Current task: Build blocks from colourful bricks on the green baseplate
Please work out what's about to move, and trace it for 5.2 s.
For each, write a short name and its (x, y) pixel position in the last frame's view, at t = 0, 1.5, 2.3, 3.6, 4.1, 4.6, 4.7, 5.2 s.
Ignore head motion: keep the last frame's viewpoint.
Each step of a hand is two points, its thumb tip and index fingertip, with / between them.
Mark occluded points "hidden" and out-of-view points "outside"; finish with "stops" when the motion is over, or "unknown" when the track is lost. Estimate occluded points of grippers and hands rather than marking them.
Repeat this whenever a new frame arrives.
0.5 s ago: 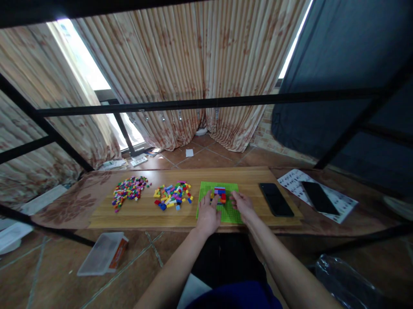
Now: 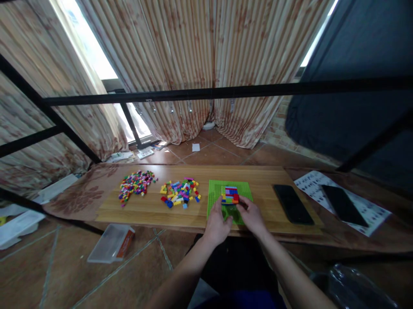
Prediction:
lime green brick: hidden hidden hidden hidden (230, 203) (228, 194) stops
left hand: (231, 218)/(222, 197) (224, 214)/(219, 196) (224, 215)/(220, 196) (194, 184)/(196, 181) (230, 201)/(229, 199) (224, 201)/(225, 194) (226, 203)/(227, 194) (231, 205)/(228, 194)
right hand: (238, 205)/(234, 197) (219, 191)/(216, 182) (220, 191)/(216, 185) (238, 190)/(235, 184) (232, 210)/(230, 202) (230, 195)/(228, 191) (230, 196)/(228, 190) (240, 189)/(238, 187)

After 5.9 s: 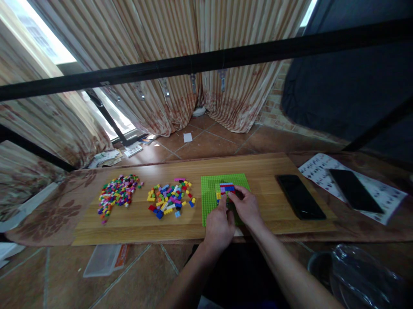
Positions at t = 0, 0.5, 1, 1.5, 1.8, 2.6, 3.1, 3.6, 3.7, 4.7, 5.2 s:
long white brick: hidden hidden hidden hidden hidden hidden hidden (211, 214) (215, 214) (232, 215) (232, 199)
left hand: (231, 213)/(228, 195) (230, 214)/(226, 196) (217, 230)/(214, 212) (176, 223)/(174, 215) (178, 223)/(180, 215) (166, 211)/(168, 210) (163, 207)/(166, 207) (213, 217)/(210, 214) (215, 217)/(214, 214) (228, 214)/(229, 214) (224, 202)/(226, 200)
right hand: (229, 192)/(230, 187) (228, 191)/(230, 187) (243, 218)/(241, 211) (241, 222)/(240, 216) (241, 223)/(239, 215) (241, 223)/(239, 216) (242, 222)/(238, 215) (226, 224)/(225, 209) (221, 223)/(219, 206) (236, 217)/(233, 216) (237, 201)/(235, 200)

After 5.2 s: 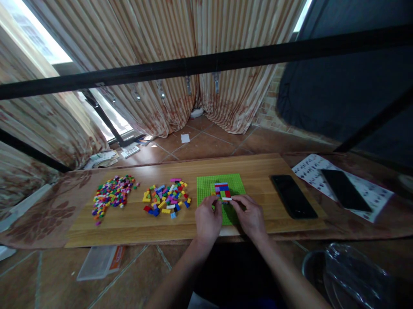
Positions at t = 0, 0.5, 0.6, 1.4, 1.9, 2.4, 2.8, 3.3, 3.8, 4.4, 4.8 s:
light blue square brick: (173, 215) (173, 215) (173, 215) (173, 215) (173, 215) (173, 215) (173, 215) (174, 218) (210, 198) (218, 192) (219, 194)
left hand: (218, 202)/(221, 200) (220, 200)/(221, 200) (220, 199)/(221, 200) (220, 197)/(221, 200) (217, 199)/(220, 202) (167, 234)/(170, 229) (169, 226)/(170, 219) (173, 222)/(175, 217) (208, 203)/(211, 197) (217, 195)/(219, 190) (208, 190)/(205, 183)
right hand: (231, 201)/(229, 200) (231, 201)/(228, 198) (232, 199)/(228, 198) (227, 195)/(228, 196) (235, 194)/(234, 195) (223, 234)/(220, 230) (213, 235)/(211, 233) (215, 230)/(213, 229) (222, 224)/(218, 222) stops

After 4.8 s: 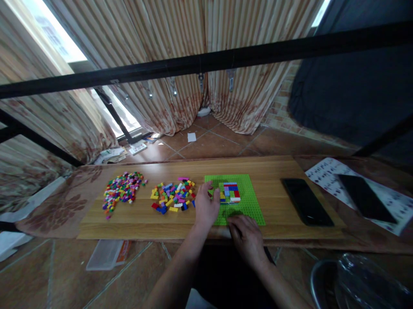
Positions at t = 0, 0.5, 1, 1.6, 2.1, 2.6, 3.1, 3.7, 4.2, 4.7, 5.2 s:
red brick: (155, 206) (155, 206) (155, 206) (155, 206) (155, 206) (155, 206) (155, 206) (155, 205) (168, 205) (216, 198) (222, 194)
left hand: (217, 190)/(214, 183) (226, 190)/(217, 182) (227, 190)/(217, 183) (200, 225)/(201, 220) (192, 256)/(194, 244) (181, 282)/(186, 274) (147, 236)/(150, 221) (155, 209)/(161, 204) (173, 209)/(173, 203) (219, 197)/(218, 193) (227, 197)/(221, 192)

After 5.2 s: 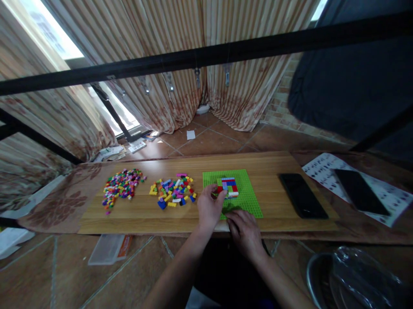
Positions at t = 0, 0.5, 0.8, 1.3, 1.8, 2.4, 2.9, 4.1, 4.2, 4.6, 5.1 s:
left hand: (224, 191)/(218, 187) (217, 190)/(221, 191) (218, 191)/(221, 192) (219, 184)/(219, 191) (221, 185)/(219, 189) (220, 187)/(217, 187) (201, 198)/(205, 200) (170, 210)/(172, 202) (166, 209)/(168, 201) (160, 208)/(161, 201) (165, 207)/(165, 200)
right hand: (230, 221)/(225, 217) (230, 221)/(225, 217) (230, 221)/(225, 217) (229, 221)/(225, 217) (229, 221)/(225, 217) (230, 222)/(224, 218) (234, 210)/(228, 201) (190, 228)/(184, 217) (187, 216)/(182, 207) (184, 184)/(177, 184) (177, 200)/(173, 199)

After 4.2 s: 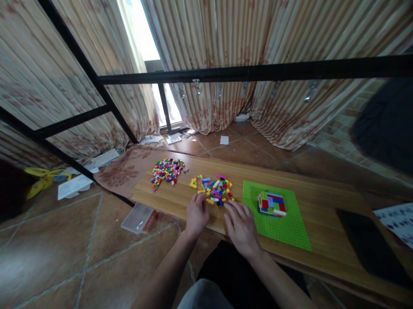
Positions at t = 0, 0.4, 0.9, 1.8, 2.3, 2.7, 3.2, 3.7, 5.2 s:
small light blue brick: hidden hidden hidden (264, 250) (252, 232) (226, 206) (225, 206) hidden hidden
left hand: (207, 202)/(209, 195) (201, 200)/(202, 193) (211, 200)/(209, 194) (267, 255)/(263, 244) (235, 222)/(230, 215) (214, 215)/(212, 212) (215, 216)/(213, 212) (213, 217)/(212, 213) (204, 203)/(205, 199)
right hand: (228, 215)/(223, 205) (225, 185)/(217, 183) (223, 198)/(218, 195) (263, 254)/(257, 256) (253, 235)/(249, 231) (225, 209)/(225, 210) (233, 228)/(229, 226) (225, 212)/(221, 208) (225, 211)/(221, 207)

